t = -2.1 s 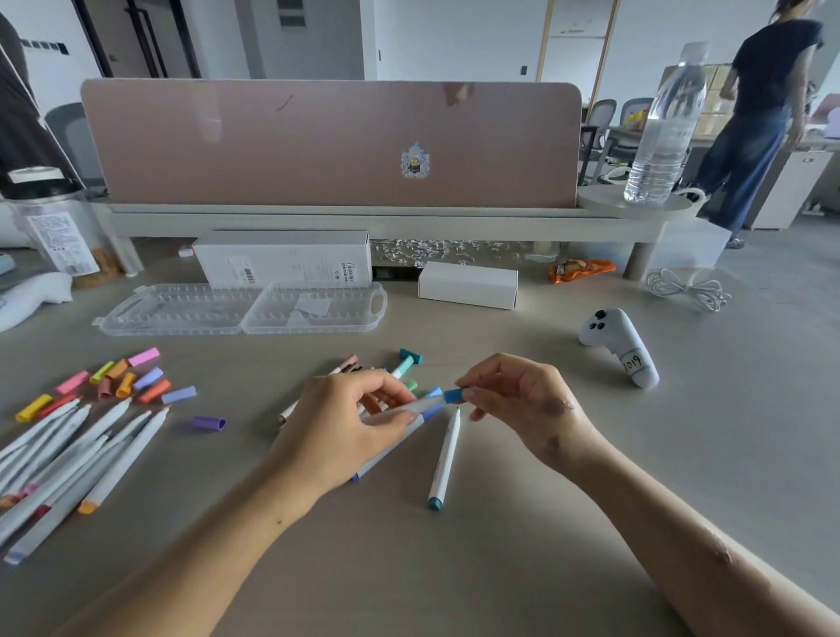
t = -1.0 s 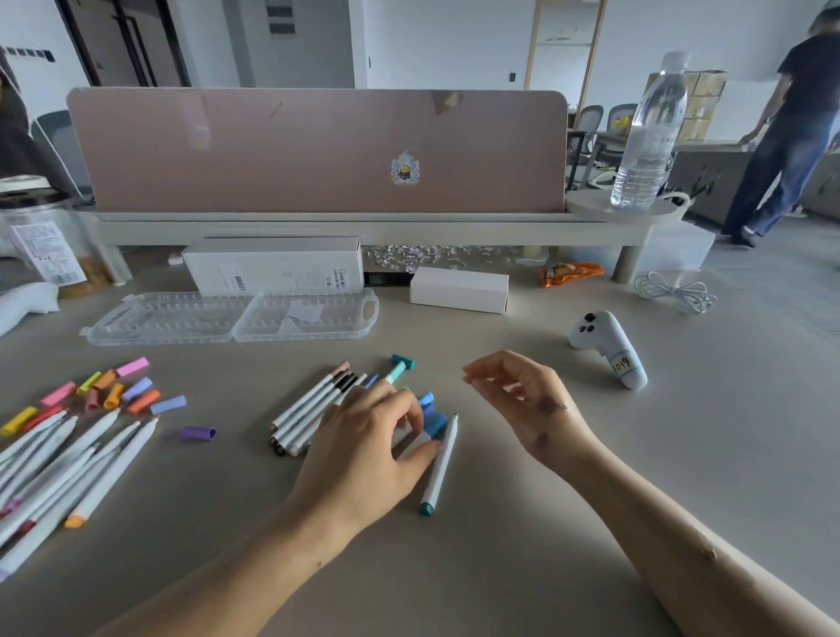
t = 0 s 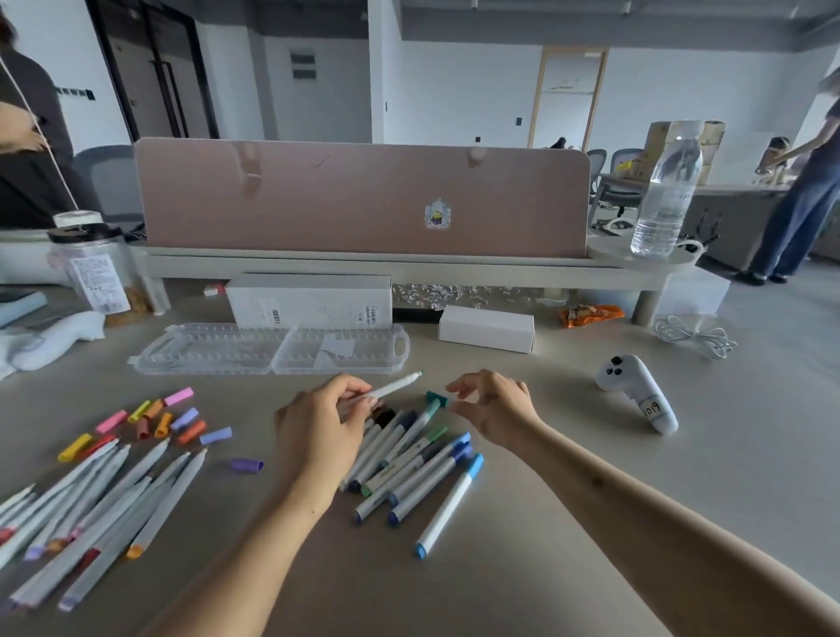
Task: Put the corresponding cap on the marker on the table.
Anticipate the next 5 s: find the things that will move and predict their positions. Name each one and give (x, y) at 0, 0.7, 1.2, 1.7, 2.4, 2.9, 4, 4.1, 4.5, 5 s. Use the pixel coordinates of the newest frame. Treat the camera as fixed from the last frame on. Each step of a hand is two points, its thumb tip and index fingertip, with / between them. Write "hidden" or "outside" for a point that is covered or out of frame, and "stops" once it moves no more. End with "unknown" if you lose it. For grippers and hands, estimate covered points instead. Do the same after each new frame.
teal marker: (374, 393) (383, 406) (412, 423) (413, 424) (418, 414) (407, 415) (338, 444) (332, 447) stops
teal cap: (437, 398) (460, 401) (487, 406) (475, 413) (462, 406) (447, 403) (390, 421) stops
red cap: (97, 444) (97, 444) (97, 444) (97, 444) (97, 444) (97, 444) (97, 444) (97, 444) (97, 444) (107, 427)
left hand: (371, 399)/(372, 394) (377, 409)/(378, 410) (403, 426)/(406, 427) (404, 428)/(411, 427) (415, 417)/(417, 409) (400, 419)/(403, 415) (84, 408)/(96, 395) (44, 411)/(52, 397) (1, 425)/(4, 421) (24, 433)/(25, 434)
right hand: (451, 397)/(447, 385) (473, 400)/(470, 397) (495, 421)/(498, 411) (488, 420)/(488, 413) (481, 404)/(475, 402) (469, 401)/(458, 391) (188, 386)/(181, 382) (133, 407)/(131, 405) (78, 436)/(70, 439) (122, 421)/(107, 427)

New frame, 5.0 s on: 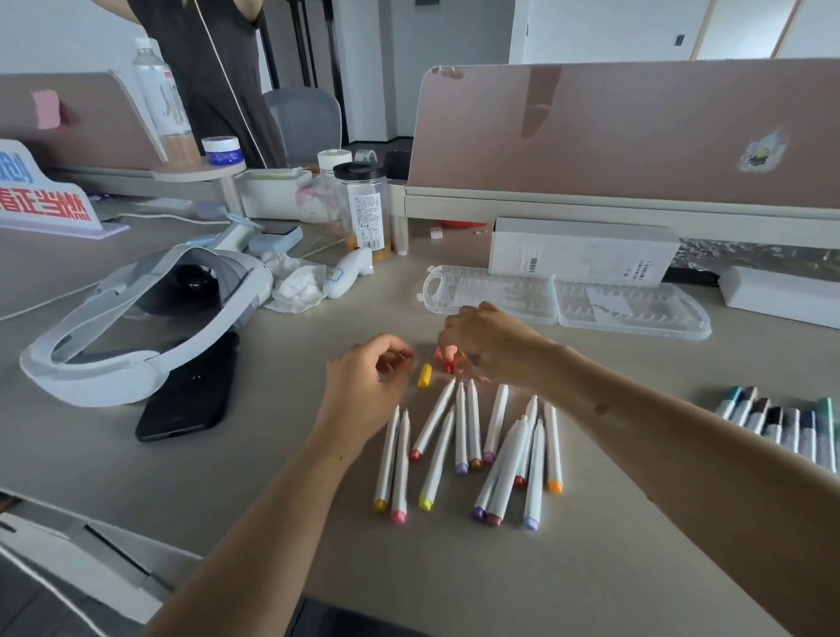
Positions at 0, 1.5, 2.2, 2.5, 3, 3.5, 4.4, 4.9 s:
red marker: (526, 444) (536, 434) (545, 342) (516, 342) (513, 356) (507, 355) (364, 402) (365, 401)
red cap: (449, 361) (588, 352) (605, 339) (586, 341) (561, 349) (544, 346) (393, 357) (394, 359)
red-orange cap: (524, 375) (524, 375) (524, 375) (524, 375) (524, 375) (524, 375) (523, 373) (535, 345)
left hand: (412, 359)/(412, 360) (560, 423)/(548, 410) (542, 350)/(543, 341) (513, 348)/(508, 313) (521, 362)/(525, 342) (515, 362)/(524, 343) (396, 368)/(374, 375) (456, 383)/(437, 390)
right hand: (459, 357)/(444, 360) (594, 352)/(590, 332) (612, 338)/(611, 316) (595, 345)/(590, 321) (574, 354)/(577, 335) (569, 360)/(565, 350) (510, 376)/(525, 374) (533, 369)/(530, 332)

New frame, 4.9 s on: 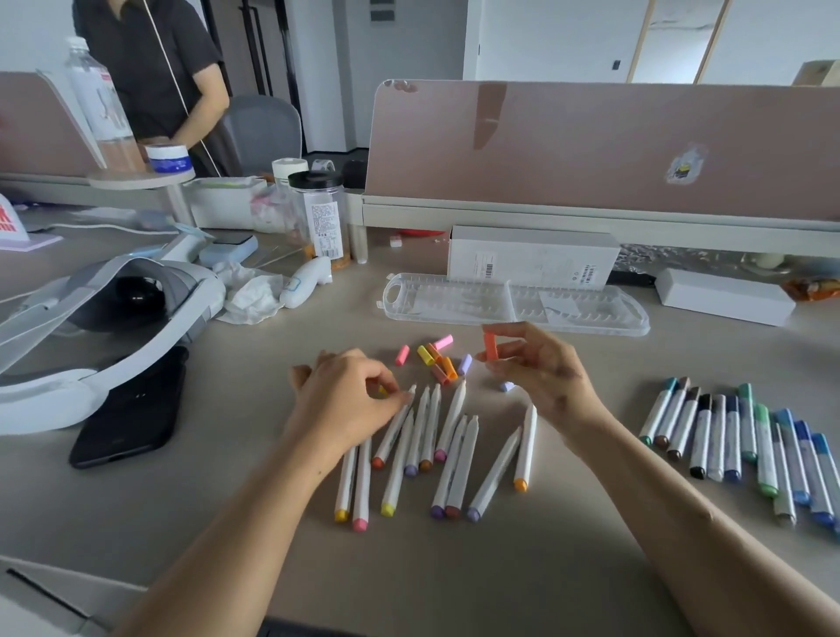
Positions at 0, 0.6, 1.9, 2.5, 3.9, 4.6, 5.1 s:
red-orange marker: (394, 427) (426, 407) (405, 369) (296, 413) (323, 404) stops
red-orange cap: (491, 347) (488, 348) (448, 364) (336, 372) stops
yellow marker: (346, 478) (346, 478) (346, 478) (346, 478) (338, 473) (398, 401) (400, 357)
yellow cap: (385, 381) (385, 381) (385, 381) (385, 381) (441, 376) (460, 354) (448, 354)
left hand: (416, 387)/(397, 395) (436, 401)/(420, 407) (429, 372)/(422, 361) (327, 363)/(308, 382) (358, 420)/(335, 426) (412, 398)/(402, 397) (412, 365)/(414, 349)
right hand: (490, 369)/(485, 333) (494, 357)/(483, 332) (464, 361)/(451, 344) (396, 375)/(398, 365) (446, 384)/(450, 367) (469, 356)/(471, 351) (464, 354)/(463, 347)

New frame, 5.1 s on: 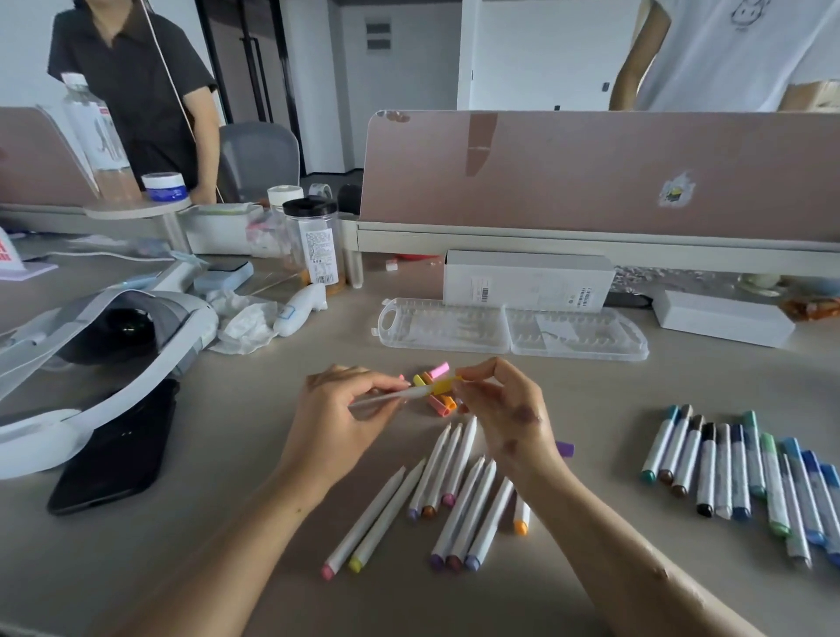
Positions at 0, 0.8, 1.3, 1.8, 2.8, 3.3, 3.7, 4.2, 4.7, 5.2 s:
yellow marker: (391, 397) (367, 420) hidden hidden (351, 443) (351, 443) (351, 443) (351, 443) hidden hidden
yellow cap: (444, 386) (394, 402) (370, 403) stops
orange marker: (522, 512) (522, 512) (522, 512) (522, 512) (527, 470) (530, 418) (529, 415) (518, 385) (379, 387) (365, 427)
orange cap: hidden (444, 398) (444, 398) (445, 384) (569, 391) (575, 384) (564, 390) (556, 362) (399, 365) (384, 406)
left hand: (406, 400)/(408, 383) (385, 413)/(366, 424) (359, 388)/(345, 379) (359, 396)/(356, 390) (539, 458)/(512, 452) (541, 427)/(529, 425) (539, 422)/(536, 414) (521, 392)/(518, 388) (390, 391)/(374, 404) (378, 419)/(348, 431)
right hand: (459, 388)/(458, 380) (470, 380)/(461, 367) (443, 378)/(447, 369) (438, 389)/(443, 383) (583, 381)/(573, 381) (591, 374)/(583, 373) (577, 378)/(575, 372) (594, 353)/(564, 350) (535, 361)/(517, 348) (447, 373)/(438, 363)

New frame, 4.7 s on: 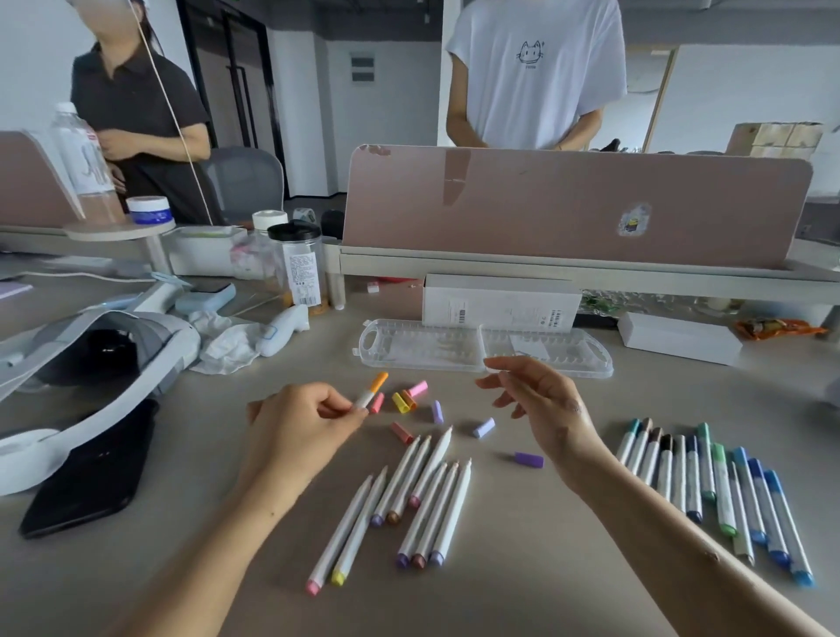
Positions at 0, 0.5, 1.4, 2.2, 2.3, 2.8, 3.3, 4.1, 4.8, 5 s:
orange marker: (358, 403) (346, 443) (343, 454) stops
orange cap: (378, 382) (365, 423) stops
brown marker: (409, 479) (409, 479) (409, 479) (415, 466) (417, 472) (413, 446) (406, 436) (384, 421) (328, 421) (332, 432)
brown cap: (407, 397) (407, 397) (410, 391) (470, 410) (468, 412) (468, 404) (459, 409) (432, 399) (347, 402) (358, 420)
left hand: (369, 407)/(354, 419) (357, 435)/(328, 447) (375, 434)/(363, 425) (420, 481)/(418, 457) (421, 487)/(418, 456) (415, 452)/(408, 446) (409, 441)/(407, 433) (393, 416)/(396, 408) (334, 420)/(314, 437) (347, 423)/(316, 440)
right hand: (505, 377)/(488, 365) (424, 390)/(416, 381) (412, 406)/(409, 384) (483, 408)/(476, 402) (482, 409)/(474, 404) (481, 399)/(479, 396) (470, 404)/(477, 398) (463, 398)/(447, 400) (436, 394)/(422, 384) (402, 398)/(393, 393)

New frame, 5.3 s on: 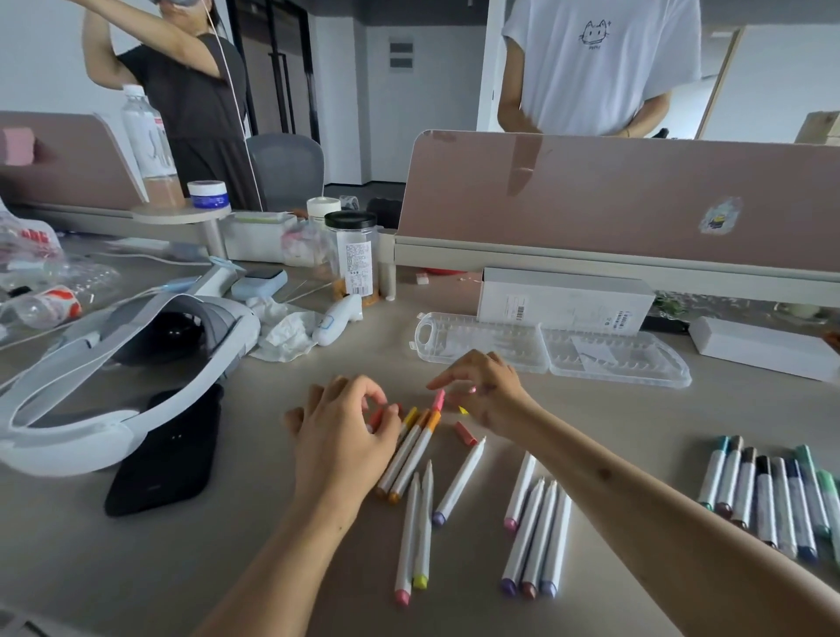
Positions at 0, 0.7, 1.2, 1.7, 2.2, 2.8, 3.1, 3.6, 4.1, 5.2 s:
pink marker: (408, 539) (408, 539) (408, 539) (425, 541) (467, 506) (489, 444) (492, 445) (496, 437) (450, 474) (490, 492)
pink cap: (438, 399) (459, 384) (533, 426) (521, 433) (520, 432) (527, 421) (517, 426) (503, 416) (462, 421) (503, 430)
left hand: (394, 407)/(380, 409) (414, 414)/(399, 417) (458, 443)/(439, 436) (443, 456)/(402, 470) (467, 485)/(441, 479) (474, 443)/(488, 424) (483, 446)/(496, 424) (482, 436)/(486, 418) (462, 435)/(455, 428) (500, 458)/(498, 444)
right hand: (445, 400)/(431, 386) (453, 388)/(455, 387) (538, 422)/(534, 412) (531, 423)/(527, 423) (531, 423)/(527, 422) (546, 417)/(544, 409) (533, 423)/(541, 419) (533, 414)/(514, 415) (562, 394)/(545, 380) (515, 427)/(507, 423)

